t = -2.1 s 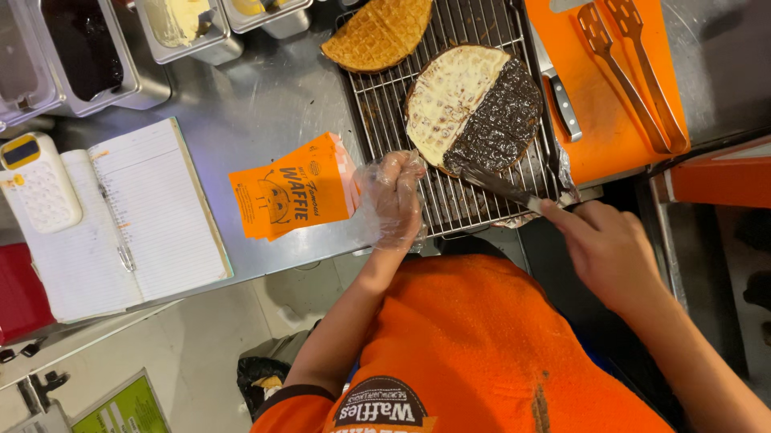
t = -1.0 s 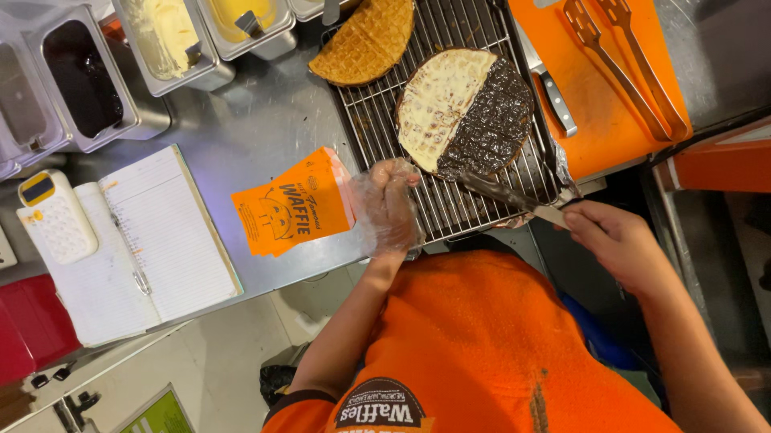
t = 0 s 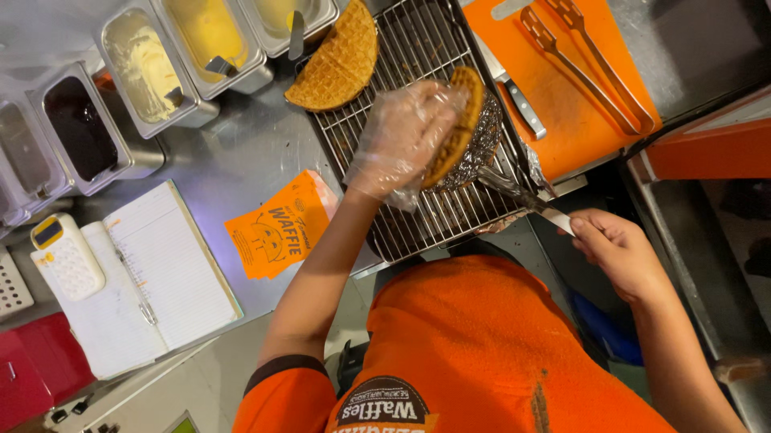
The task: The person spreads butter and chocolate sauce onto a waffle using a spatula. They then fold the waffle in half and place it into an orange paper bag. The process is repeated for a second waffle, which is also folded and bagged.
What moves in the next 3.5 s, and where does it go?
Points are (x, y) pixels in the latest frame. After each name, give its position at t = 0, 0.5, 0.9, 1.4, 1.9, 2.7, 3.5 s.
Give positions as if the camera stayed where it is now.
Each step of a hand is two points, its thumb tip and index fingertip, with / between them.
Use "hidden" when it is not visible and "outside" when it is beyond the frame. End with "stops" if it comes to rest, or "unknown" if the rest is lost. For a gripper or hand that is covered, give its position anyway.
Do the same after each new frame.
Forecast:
waffle with butter and chocolate spread: (460, 127) (462, 135) (434, 94) (456, 57) stops
chocolate-smeared metal spatula: (528, 200) outside hidden hidden hidden hidden hidden
slotted metal tongs: (588, 65) (588, 65) (592, 53) (595, 42) outside outside outside
left hand: (442, 109)/(440, 114) (479, 154)/(463, 88) (441, 113)/(431, 64) outside (438, 154)/(453, 141) unknown
right hand: (578, 225)/(565, 230) (578, 22)/(580, 21) unknown

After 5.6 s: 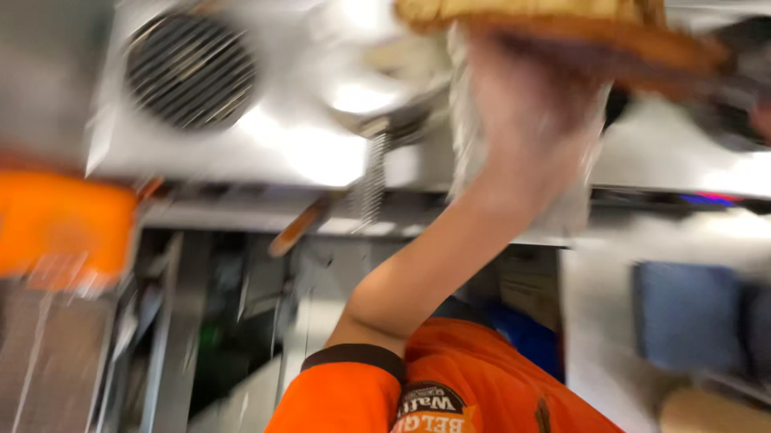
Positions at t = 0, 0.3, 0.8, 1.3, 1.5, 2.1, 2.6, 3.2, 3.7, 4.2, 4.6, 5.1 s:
slotted metal tongs: (651, 63) (423, 225) (241, 332) (267, 261) (249, 262) (209, 285) (208, 230) (211, 277) (225, 236) (208, 299) (226, 213) (222, 228)
round golden waffle: (554, 30) (298, 240) (171, 351) (131, 340) (160, 338) (92, 333) (88, 249) (97, 297) (135, 246) (23, 338) (137, 234) (132, 256)
right hand: (573, 221)/(579, 197) (465, 241)/(456, 220) (270, 321)/(245, 316) (285, 261)/(272, 249) (268, 257)/(259, 246) (217, 293)/(202, 285) (231, 246)/(226, 238) (237, 275)/(234, 268) (257, 241)/(256, 234) (227, 300)/(207, 288) (255, 217)/(243, 209) (253, 226)/(251, 224)

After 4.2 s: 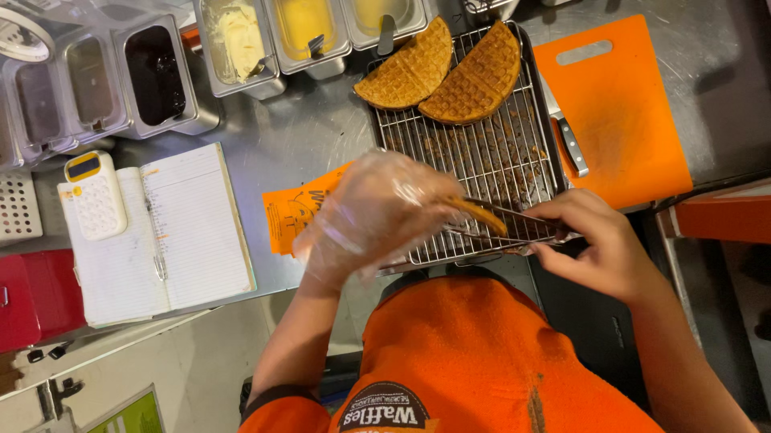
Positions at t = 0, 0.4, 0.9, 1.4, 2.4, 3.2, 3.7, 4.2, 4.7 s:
slotted metal tongs: (520, 224) (638, 141) (603, 147) (495, 203) (469, 198) (632, 143) (636, 164) (605, 170) (548, 236)
round golden waffle: (464, 212) (614, 124) (565, 138) (468, 204) (441, 196) (646, 89) (620, 126) (594, 138) (452, 190)
left hand: (456, 216)/(459, 196) (443, 222)/(429, 191) (320, 198)/(312, 178) (427, 175)/(417, 149) (301, 239)/(283, 224) (334, 211)/(320, 189) (377, 199)/(369, 177) (422, 188)/(387, 156) (452, 159)/(439, 124)
right hand: (536, 249)/(534, 215) (661, 188)/(670, 169) (637, 190)/(644, 190) (520, 230)/(522, 220) (511, 215)/(521, 205) (646, 194)/(650, 185) (636, 211)/(648, 207) (621, 213)/(636, 204) (570, 262)/(570, 237)

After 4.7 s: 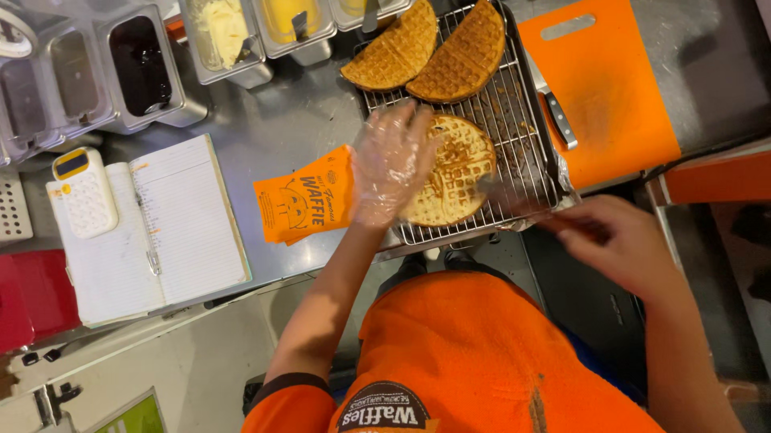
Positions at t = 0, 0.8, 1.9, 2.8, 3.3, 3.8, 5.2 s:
slotted metal tongs: (540, 213) (535, 241) (530, 214) (541, 206) (498, 206) (493, 191) (598, 118)
round golden waffle: (441, 171) (434, 180) (422, 174) (423, 182) (463, 200) (468, 199) (419, 168)
left hand: (439, 139)/(423, 104) (460, 186)/(469, 138) (453, 181)/(472, 134) (450, 172)/(453, 117) (466, 170)/(469, 151) (344, 146)/(345, 130) (443, 169)/(417, 120)
right hand: (563, 237)/(562, 212) (562, 264)/(558, 238) (573, 229)/(562, 206) (563, 236)/(569, 219) (510, 222)/(519, 209) (546, 211)/(551, 205) (486, 86)/(492, 39)

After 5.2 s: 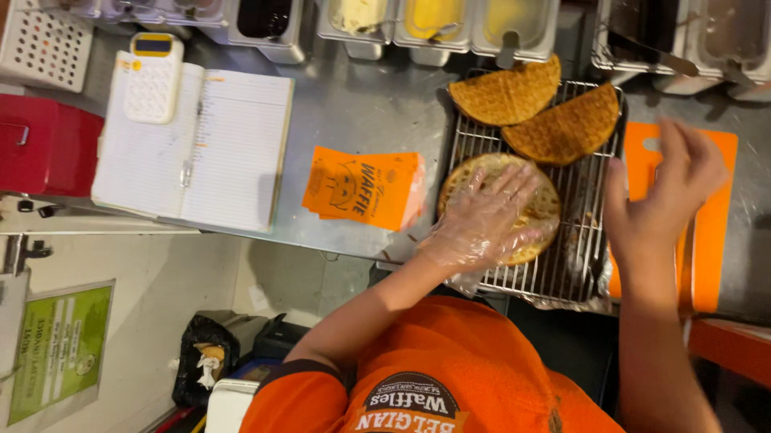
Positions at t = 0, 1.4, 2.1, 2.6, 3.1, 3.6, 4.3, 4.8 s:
round golden waffle: (499, 209) (512, 236) stops
metal butter spatula: (373, 25) (393, 68) (452, 15) (587, 242) (561, 277) (543, 242) (538, 283) (551, 264)
left hand: (538, 226)/(536, 171) (330, 54)/(342, 64) (325, 65)/(345, 70) (501, 197)/(498, 162) (514, 207)/(541, 184) (511, 199)/(545, 183) (518, 204)/(548, 188) (518, 203)/(552, 186)
right hand: (620, 175)/(658, 139) (393, 44)/(400, 40) outside (610, 278)/(612, 255) (609, 328)/(609, 301) (582, 293)/(585, 273) (583, 345)/(583, 315) (589, 326)/(592, 299)

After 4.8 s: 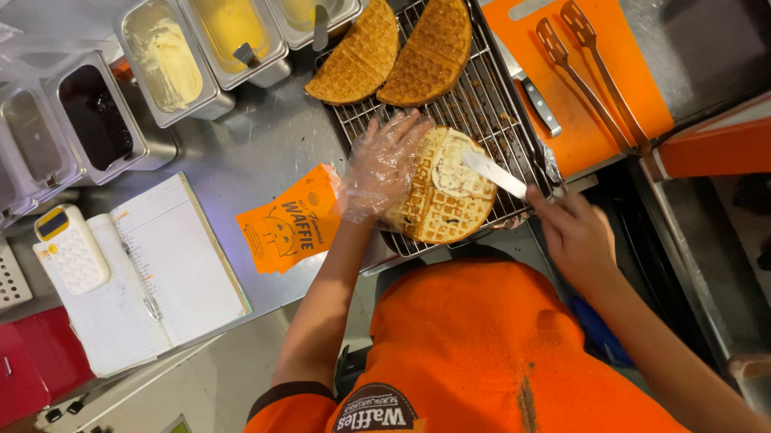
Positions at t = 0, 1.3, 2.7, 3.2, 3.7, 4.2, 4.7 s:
metal butter spatula: (496, 176) (477, 201) (231, 62) (205, 73) (189, 80) (192, 47) (469, 202)
left hand: (413, 153)/(428, 119) (413, 156)/(427, 125) (222, 149)/(229, 133) (166, 124)/(178, 121) (157, 130)/(171, 122) (160, 134)/(174, 124) (363, 145)/(367, 127)
right hand: (546, 216)/(531, 192) (525, 224)/(516, 203) (322, 89)/(298, 75) (195, 82)/(198, 79) (197, 53)/(201, 53) (217, 20)/(221, 24) (506, 237)/(504, 223)

